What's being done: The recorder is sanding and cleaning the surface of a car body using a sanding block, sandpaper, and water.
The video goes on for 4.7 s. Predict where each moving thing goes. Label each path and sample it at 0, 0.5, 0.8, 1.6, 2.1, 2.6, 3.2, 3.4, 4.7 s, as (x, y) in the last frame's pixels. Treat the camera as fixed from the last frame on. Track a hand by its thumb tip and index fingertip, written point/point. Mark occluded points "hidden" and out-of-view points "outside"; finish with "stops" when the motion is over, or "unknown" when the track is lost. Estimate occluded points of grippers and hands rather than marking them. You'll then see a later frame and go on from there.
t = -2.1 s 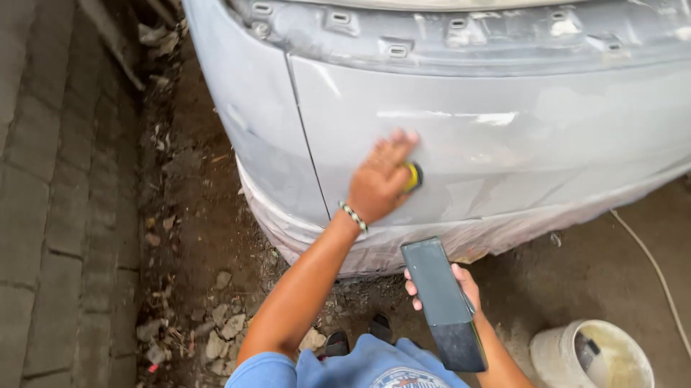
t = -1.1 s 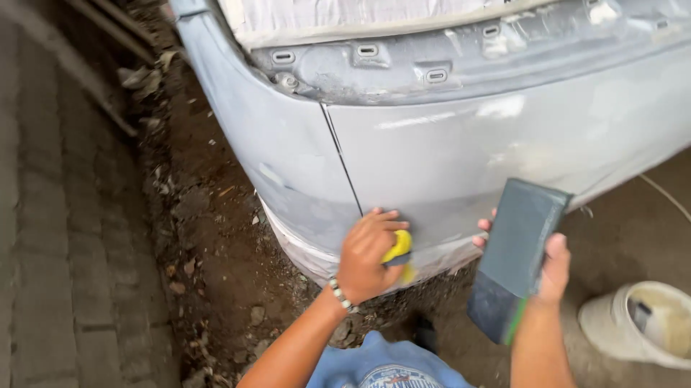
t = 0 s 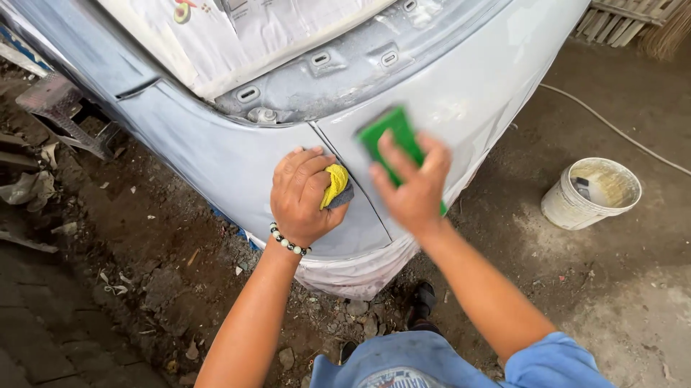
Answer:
green sanding block with sandpaper: (403, 162) (379, 169) (377, 170) (412, 133) (382, 132) (391, 163) (425, 160) (382, 170) (424, 115)
right hand: (377, 159)/(391, 127) (367, 157)/(382, 123) (363, 157)/(377, 123) (367, 142)/(383, 110) (348, 131)/(359, 93) (372, 155)/(388, 125) (394, 145)/(421, 116) (376, 157)/(394, 125) (380, 109)/(397, 70)

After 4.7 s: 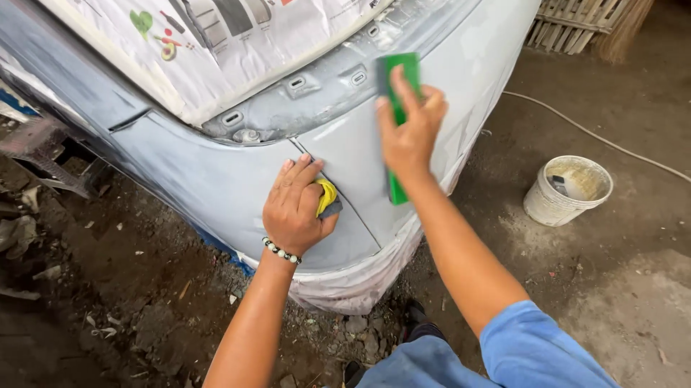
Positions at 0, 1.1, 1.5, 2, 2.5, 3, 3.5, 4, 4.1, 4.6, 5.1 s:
green sanding block with sandpaper: (402, 127) (405, 113) (432, 123) (386, 176) (424, 153) (421, 147) (443, 138) (449, 118) (457, 107) (419, 123) (453, 76)
yellow cloth with grey sandpaper wad: (327, 199) (364, 159) (337, 157) (343, 149) (342, 146) (395, 90) (404, 83) (413, 76) (395, 95) (401, 127) (413, 120)
left hand: (331, 194)/(318, 190) (362, 167)/(356, 152) (335, 157)/(347, 132) (355, 162)/(346, 130) (349, 153)/(354, 133) (399, 106)/(401, 92) (438, 60)/(443, 51) (417, 78)/(421, 54) (404, 101)/(406, 72) (401, 126)/(402, 94) (414, 121)/(414, 73)
right hand: (361, 125)/(373, 90) (391, 96)/(405, 64) (398, 115)/(412, 84) (383, 159)/(398, 131) (397, 148)/(415, 122) (420, 126)/(436, 102) (432, 120)/(450, 97) (434, 102)/(450, 79) (439, 98)/(454, 78) (419, 95)/(434, 69) (428, 67)/(441, 39)

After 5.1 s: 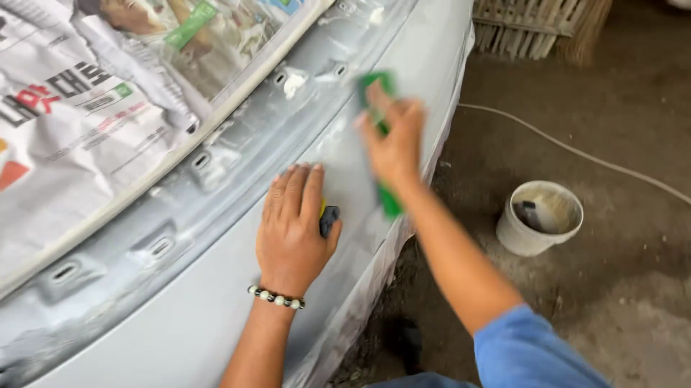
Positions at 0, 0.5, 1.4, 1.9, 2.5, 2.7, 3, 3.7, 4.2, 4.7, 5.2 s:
green sanding block with sandpaper: (381, 140) (395, 112) (380, 198) (402, 166) (435, 163) (446, 168) (430, 171) (390, 113) (417, 98) (396, 118) (432, 117)
yellow cloth with grey sandpaper wad: (327, 217) (342, 186) (343, 181) (329, 168) (408, 92) (428, 72) (456, 45) (363, 131) (364, 130) (361, 127) (369, 121)
left hand: (332, 211)/(318, 164) (349, 185)/(328, 149) (349, 179)/(347, 151) (334, 168)/(341, 154) (385, 50)/(377, 49) (426, 47)/(420, 45) (455, 46)/(453, 32) (371, 121)/(362, 104) (367, 118)/(360, 98) (371, 119)/(369, 102) (383, 109)/(372, 107)
right hand: (351, 132)/(361, 98) (379, 96)/(388, 61) (374, 177)/(384, 148) (374, 166)/(383, 137) (417, 152)/(424, 124) (429, 153)/(434, 129) (414, 162)/(420, 134) (379, 101)/(383, 67) (390, 103)/(397, 70) (383, 103)/(388, 73) (404, 115)/(415, 87)

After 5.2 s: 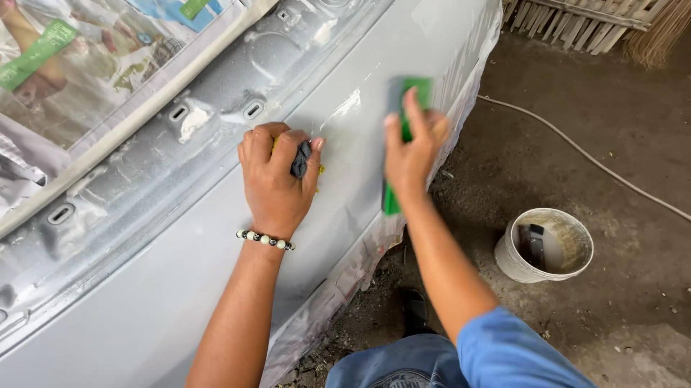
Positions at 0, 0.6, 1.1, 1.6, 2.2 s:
green sanding block with sandpaper: (405, 143) (379, 171) (434, 106) (401, 117) (424, 22)
yellow cloth with grey sandpaper wad: (300, 157) (302, 151) (367, 114) outside (352, 29)
left hand: (321, 144)/(304, 142) (327, 146)/(307, 143) (366, 107)/(362, 98) outside (356, 14)/outside
right hand: (372, 136)/(389, 105) (365, 156)/(381, 128) (418, 80)/(440, 52) (386, 105)/(401, 69) outside

